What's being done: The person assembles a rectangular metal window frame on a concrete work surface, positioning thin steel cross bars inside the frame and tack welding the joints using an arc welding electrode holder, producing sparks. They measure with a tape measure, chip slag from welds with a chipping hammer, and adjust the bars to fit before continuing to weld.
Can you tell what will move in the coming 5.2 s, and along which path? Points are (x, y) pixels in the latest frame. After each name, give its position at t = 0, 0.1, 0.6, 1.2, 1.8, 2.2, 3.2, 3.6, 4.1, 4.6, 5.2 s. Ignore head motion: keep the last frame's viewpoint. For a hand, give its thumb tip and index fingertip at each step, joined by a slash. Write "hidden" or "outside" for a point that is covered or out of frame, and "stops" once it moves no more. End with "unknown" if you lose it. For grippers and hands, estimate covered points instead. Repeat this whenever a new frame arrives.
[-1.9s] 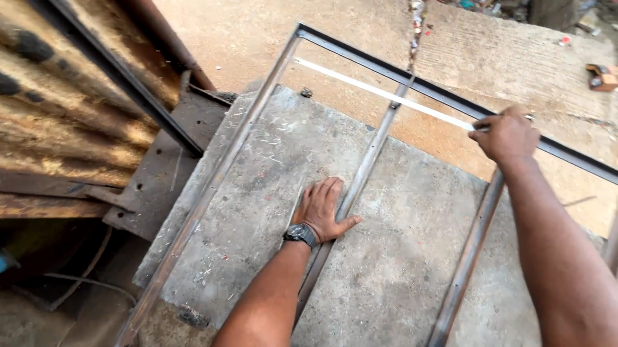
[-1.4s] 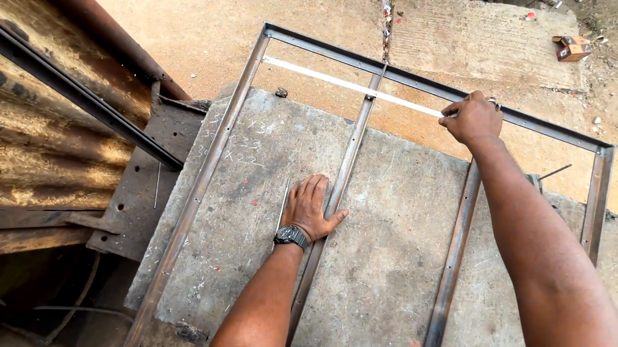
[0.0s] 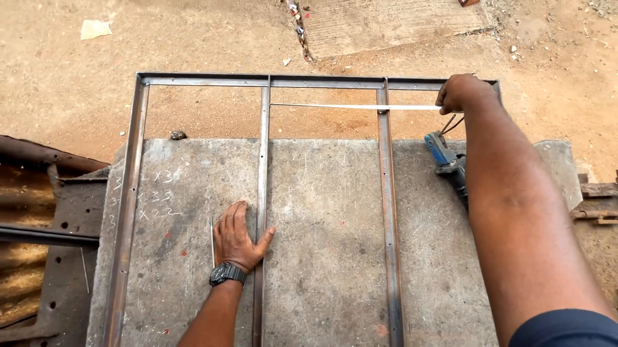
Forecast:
white tape measure: (446, 104) (447, 105) (463, 81) (321, 237) stops
blue and black electrode holder: (450, 168) (450, 168) (450, 168) (450, 168) (454, 169) (515, 54) (299, 92) stops
right hand: (444, 114)/(441, 105) (442, 116)/(440, 106) (441, 90)/(452, 62) (371, 198)/(393, 177) (458, 202)/(484, 178) (495, 102)/(512, 106) (280, 129)/(301, 94) (279, 131)/(302, 91) (279, 129)/(304, 89) stops

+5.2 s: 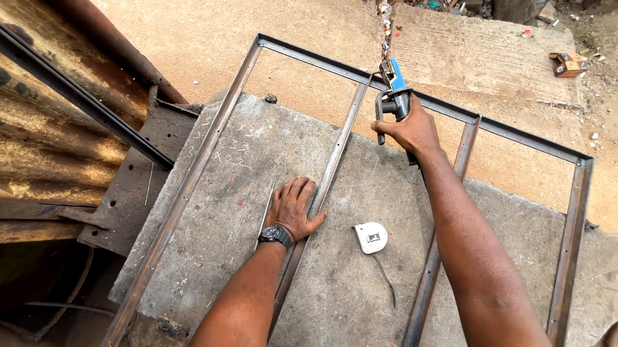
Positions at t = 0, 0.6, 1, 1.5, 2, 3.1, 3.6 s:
left hand: (325, 213)/(313, 183) (191, 179)/(168, 192) (182, 188)/(167, 193) (212, 176)/(174, 176) (216, 178)/(179, 177) stops
right hand: (375, 128)/(409, 98) (377, 130)/(406, 100) (371, 127)/(410, 96) (383, 121)/(396, 114) (370, 134)/(409, 101) stops

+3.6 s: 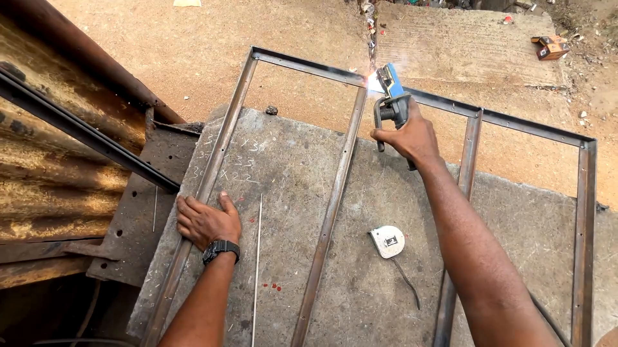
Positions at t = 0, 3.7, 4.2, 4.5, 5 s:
white tape measure: (388, 241) (388, 241) (370, 248) (509, 327) outside
blue and black electrode holder: (397, 105) outside outside stops
rectangular steel window frame with cross bars: (381, 266) (381, 266) (381, 266) (381, 266) (364, 279)
thin grey welding rod: (257, 271) hidden hidden hidden outside
right hand: (375, 136)/(410, 98) outside (373, 277)/(373, 241) outside/(545, 323) outside

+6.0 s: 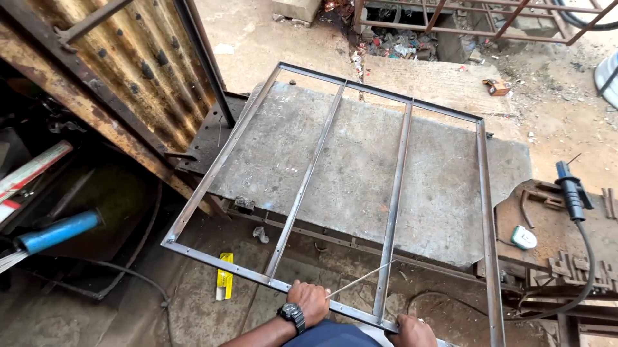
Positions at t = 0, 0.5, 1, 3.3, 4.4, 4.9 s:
rectangular steel window frame with cross bars: (350, 188) (342, 198) (340, 203) (403, 73) (375, 99) (356, 147)
thin grey welding rod: (352, 282) (340, 301) (338, 302) hidden (294, 85) (290, 116)
left hand: (328, 292)/(319, 304) (320, 312)/(311, 319) (318, 308)/(308, 316) (230, 46)/(240, 40) (317, 78)/(331, 100) (310, 116)/(322, 137)
right hand: (389, 337)/(400, 327) (373, 345)/(381, 334) (376, 337)/(379, 335) (517, 133)/(472, 132) (474, 96)/(450, 117) (424, 130)/(411, 149)

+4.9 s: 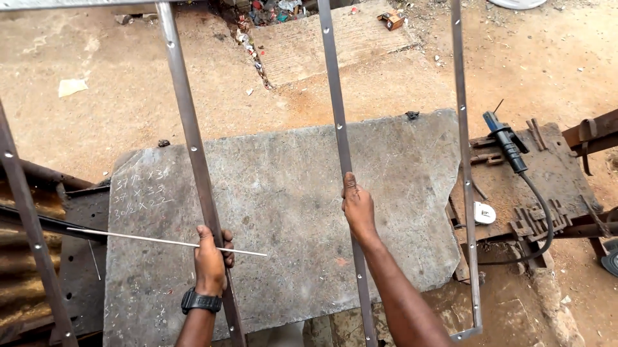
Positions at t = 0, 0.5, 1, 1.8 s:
rectangular steel window frame with cross bars: (280, 198) (282, 198) (283, 215) (291, 199)
thin grey welding rod: (166, 242) (200, 232) (219, 221) (236, 210)
left hand: (196, 226)/(228, 238) (224, 227)/(241, 233) (232, 224)/(232, 232) (243, 219)/(237, 223)
right hand: (350, 176)/(344, 198) (328, 203)/(334, 202) (324, 200)/(335, 200) (327, 195)/(340, 189)

